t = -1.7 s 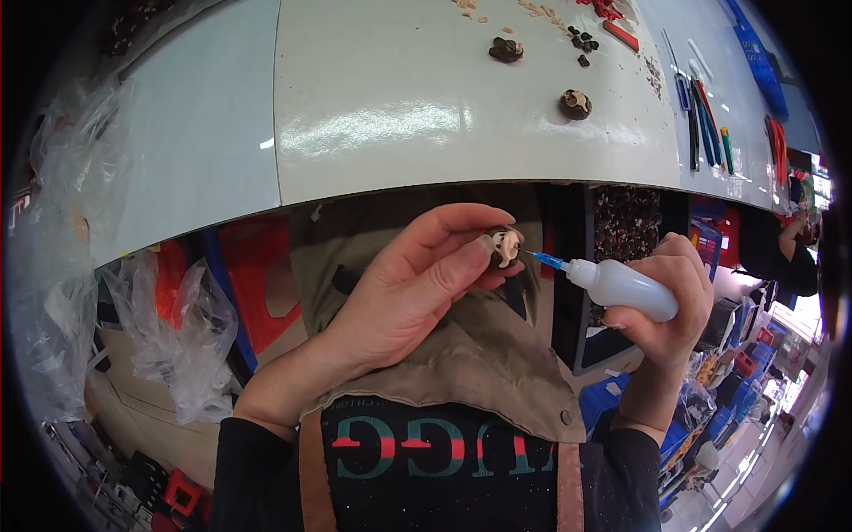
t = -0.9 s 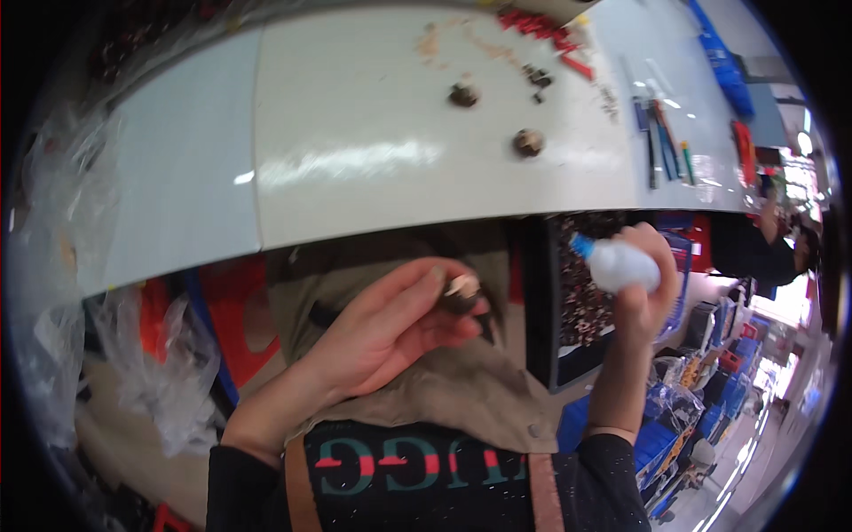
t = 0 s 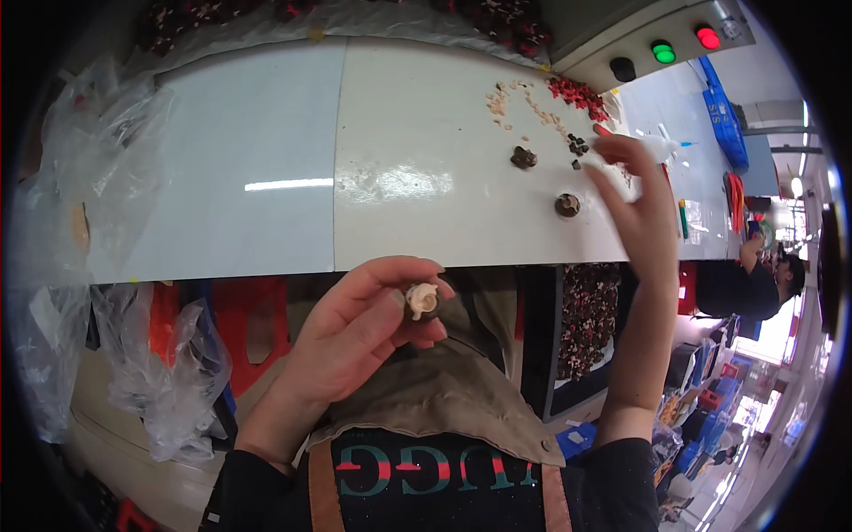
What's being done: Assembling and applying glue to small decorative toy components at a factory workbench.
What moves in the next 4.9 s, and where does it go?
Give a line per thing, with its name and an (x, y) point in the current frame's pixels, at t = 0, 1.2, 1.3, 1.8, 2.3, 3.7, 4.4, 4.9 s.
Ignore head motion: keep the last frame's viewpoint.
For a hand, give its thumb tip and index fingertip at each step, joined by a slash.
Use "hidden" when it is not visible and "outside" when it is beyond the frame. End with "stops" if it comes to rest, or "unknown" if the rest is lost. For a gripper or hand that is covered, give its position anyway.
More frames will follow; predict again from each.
brown-haired toy doll head: (422, 301) (481, 337) (484, 338) (484, 340) (484, 345) (489, 338) (499, 346) (501, 347)
small brown toy doll body: (523, 158) (493, 344) (498, 340) (512, 347) (498, 348) (491, 347) (495, 353) (495, 355)
left hand: (388, 300)/(430, 267) (469, 331)/(484, 313) (471, 330)/(486, 312) (473, 338)/(486, 319) (479, 350)/(487, 320) (494, 341)/(491, 327) (495, 359)/(503, 330) (494, 363)/(500, 337)
right hand: (601, 167)/(608, 146) (501, 359)/(503, 336) (503, 358)/(505, 335) (515, 360)/(529, 337) (500, 364)/(515, 336) (489, 360)/(508, 340) (494, 364)/(516, 346) (496, 366)/(514, 347)

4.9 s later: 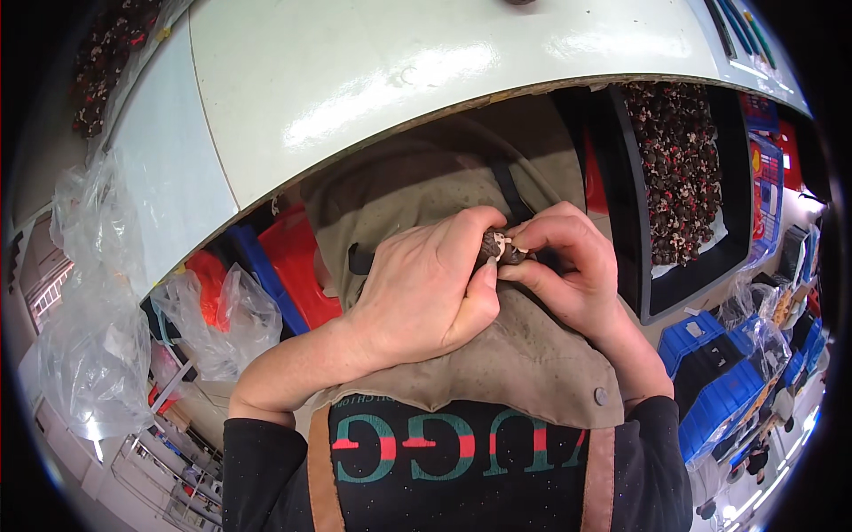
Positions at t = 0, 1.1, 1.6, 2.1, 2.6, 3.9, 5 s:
small brown toy doll body: (514, 253) (511, 256) (509, 257) (509, 258) (506, 258) (514, 258) (484, 266)
right hand: (505, 273)/(523, 240) (502, 271)/(519, 242) (501, 273)/(518, 244) (501, 272)/(518, 244) (496, 274)/(512, 244) (500, 271)/(529, 243) (470, 295)/(497, 198)

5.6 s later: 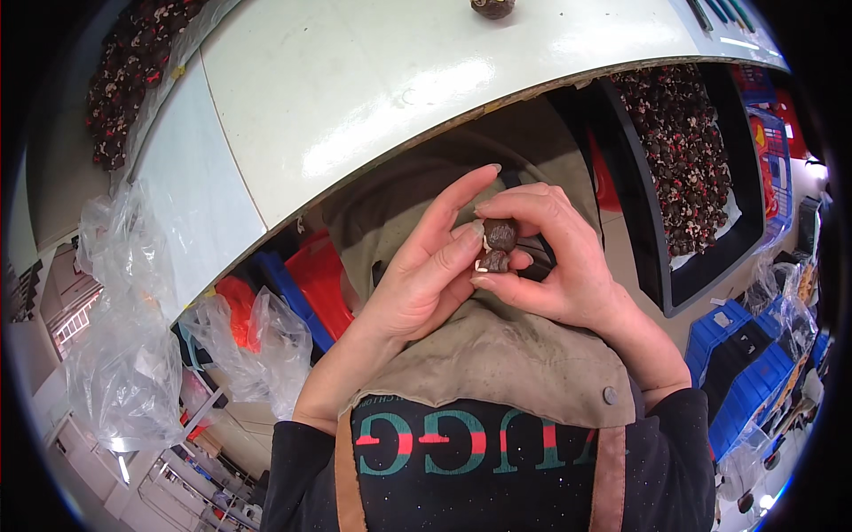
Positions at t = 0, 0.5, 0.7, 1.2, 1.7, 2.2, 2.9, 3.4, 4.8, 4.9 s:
brown-haired toy doll head: (499, 234) (516, 235) (562, 178) hidden hidden hidden hidden hidden hidden hidden
small brown toy doll body: (494, 262) (506, 261) (550, 199) hidden hidden hidden hidden hidden hidden hidden
small brown toy doll body: hidden hidden hidden hidden hidden (213, 12) (483, 202) (495, 206) (482, 224) (483, 224)
left hand: (471, 223)/(489, 170) (483, 224)/(504, 172) (475, 219)/(497, 172) (220, 153)/(242, 135) (169, 26)/(163, 16) (219, 11)/(209, 3) (455, 201)/(477, 167) (471, 222)/(494, 174) (498, 250)/(484, 188) (499, 251)/(486, 189)
right hand: (489, 279)/(490, 210) (500, 274)/(508, 210) (542, 216)/(555, 154) (692, 151)/(700, 140) (670, 156)/(666, 146) (663, 158)/(660, 149) (503, 236)/(510, 183) (514, 229)/(515, 190) (511, 229)/(481, 212) (513, 227)/(483, 210)

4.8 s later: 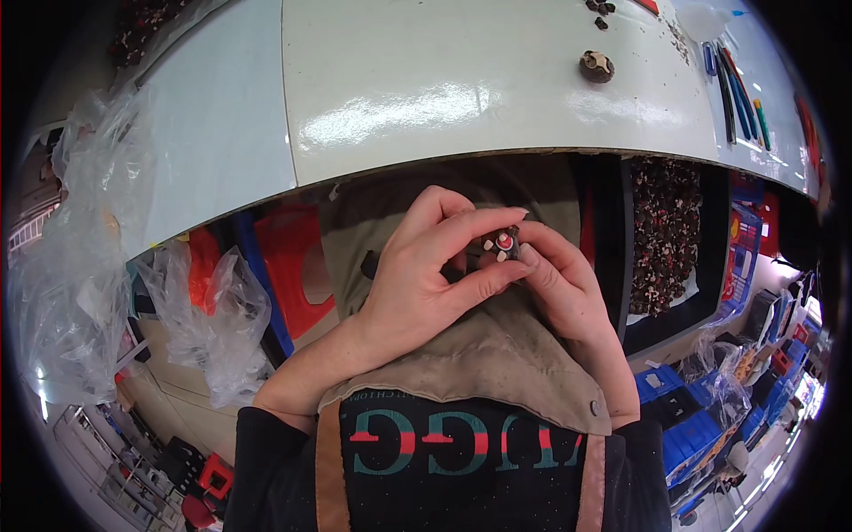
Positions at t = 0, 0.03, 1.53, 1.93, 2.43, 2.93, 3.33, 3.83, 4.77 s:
white glue bottle with blue needle tip: (700, 21) (700, 21) (728, 33) (765, 202) (744, 258) (646, 299) (596, 296) (589, 290) (586, 294)
small brown toy doll body: (499, 245) (500, 245) (451, 261) (455, 254) (457, 259) (465, 252) stops
left hand: (509, 271)/(516, 215) (509, 273)/(517, 215) (427, 264)/(455, 230) (428, 250)/(465, 228) (430, 251)/(465, 230) (438, 247)/(463, 230) (438, 250)/(461, 232) (444, 252)/(464, 233) (445, 249)/(463, 228)
right hand: (522, 256)/(494, 234) (523, 255)/(496, 232) (715, 38)/(719, 44) (756, 208)/(760, 174) (730, 288)/(728, 232) (648, 343)/(660, 275) (564, 333)/(611, 278) (555, 324)/(602, 275) (549, 325)/(599, 281)

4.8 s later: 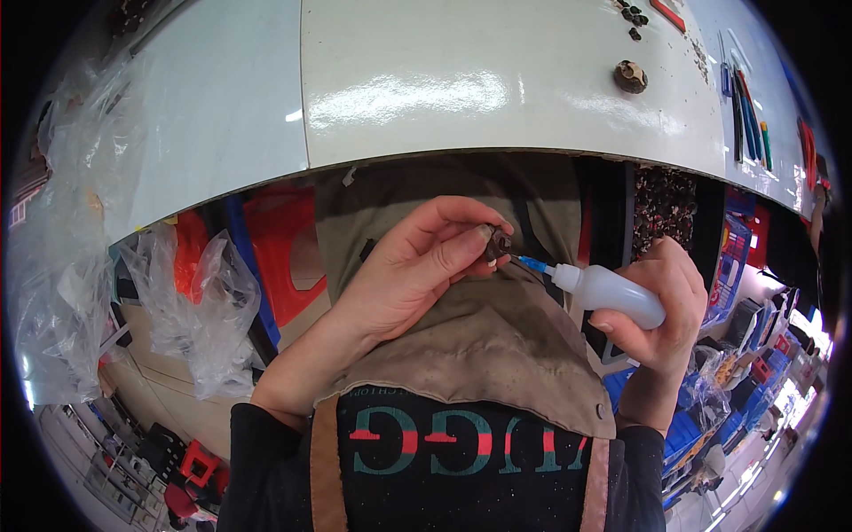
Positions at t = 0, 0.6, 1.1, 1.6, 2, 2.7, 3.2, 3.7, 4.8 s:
white glue bottle with blue needle tip: (614, 295) (624, 289) (633, 284) (756, 74) (730, 44) stops
small brown toy doll body: (497, 245) (493, 250) (505, 246) (494, 251) (485, 233) (491, 249) (509, 254) (513, 269) (522, 250)
tiny dark brown toy piece: hidden hidden hidden hidden hidden hidden (570, 236) (527, 262) hidden
left hand: (473, 238)/(491, 215) (468, 240)/(489, 220) (479, 238)/(494, 219) (469, 242)/(487, 223) (456, 222)/(476, 205) (467, 240)/(485, 223) (488, 241)/(511, 228) (490, 254)/(515, 239) (496, 235)/(519, 225)

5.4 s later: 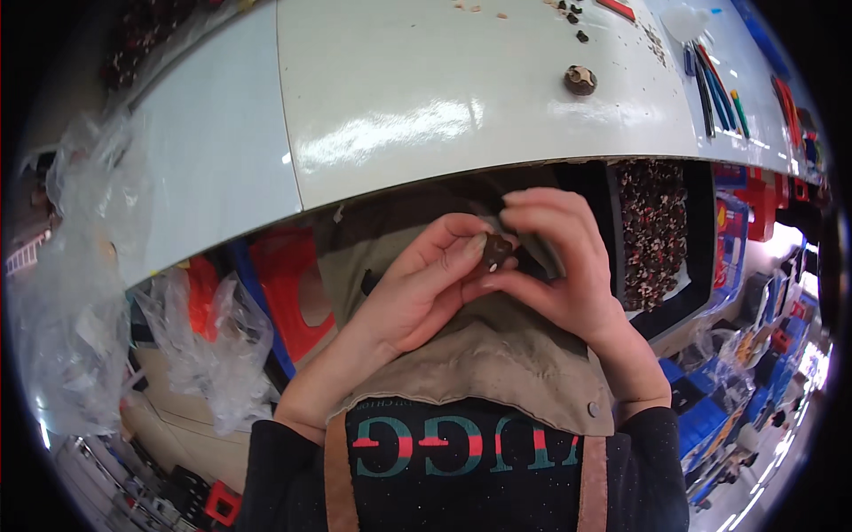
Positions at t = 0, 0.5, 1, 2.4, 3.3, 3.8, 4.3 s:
small brown toy doll body: (495, 251) (522, 235) (532, 238) (531, 248) (535, 260) (540, 211) (477, 68)
left hand: (471, 242)/(489, 227) (502, 243)/(508, 213) (514, 259)/(522, 214) (516, 272)/(531, 225) (522, 285)/(532, 233) (520, 237)/(539, 176) (453, 85)/(453, 40)
right hand: (495, 268)/(517, 216) (524, 261)/(548, 225) (538, 263)/(553, 230) (530, 276)/(556, 242) (535, 285)/(558, 252) (544, 236)/(579, 193) (497, 96)/(510, 58)

